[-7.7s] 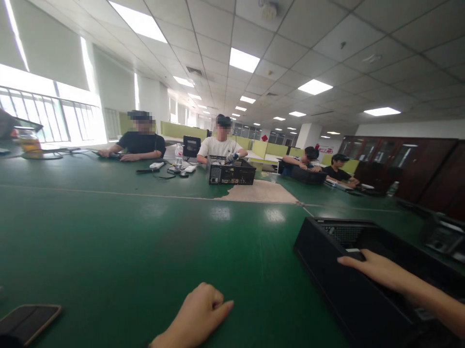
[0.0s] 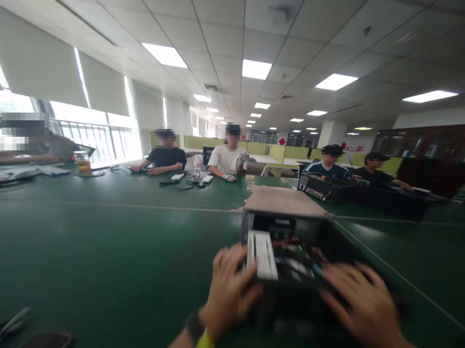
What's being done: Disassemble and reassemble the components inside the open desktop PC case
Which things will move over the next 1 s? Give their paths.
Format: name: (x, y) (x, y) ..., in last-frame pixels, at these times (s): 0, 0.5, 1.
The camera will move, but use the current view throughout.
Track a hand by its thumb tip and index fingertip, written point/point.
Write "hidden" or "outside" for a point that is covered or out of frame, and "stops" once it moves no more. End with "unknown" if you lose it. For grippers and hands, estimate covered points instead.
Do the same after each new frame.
left hand: (256, 259)/(256, 246) (214, 328)/outside (215, 332)/outside

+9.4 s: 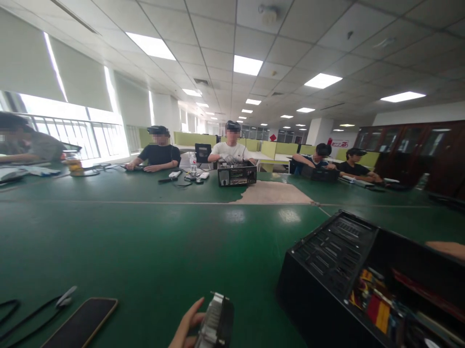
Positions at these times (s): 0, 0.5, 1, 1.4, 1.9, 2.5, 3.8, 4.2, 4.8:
large black PC case with blue motherboard: hidden hidden (313, 328) (313, 328) (313, 328) (313, 328) (313, 328) (313, 328) (305, 274)
round finned aluminium CPU cooler: hidden (205, 308) (220, 306) stops
square black CPU fan with heatsink: hidden hidden (302, 324) (302, 324) (302, 324) (302, 324) (291, 262) hidden hidden
bundle of multicoloured power cables: (365, 282) (365, 282) (306, 258) (283, 265) (295, 264) outside (310, 265) (310, 265) (321, 262)

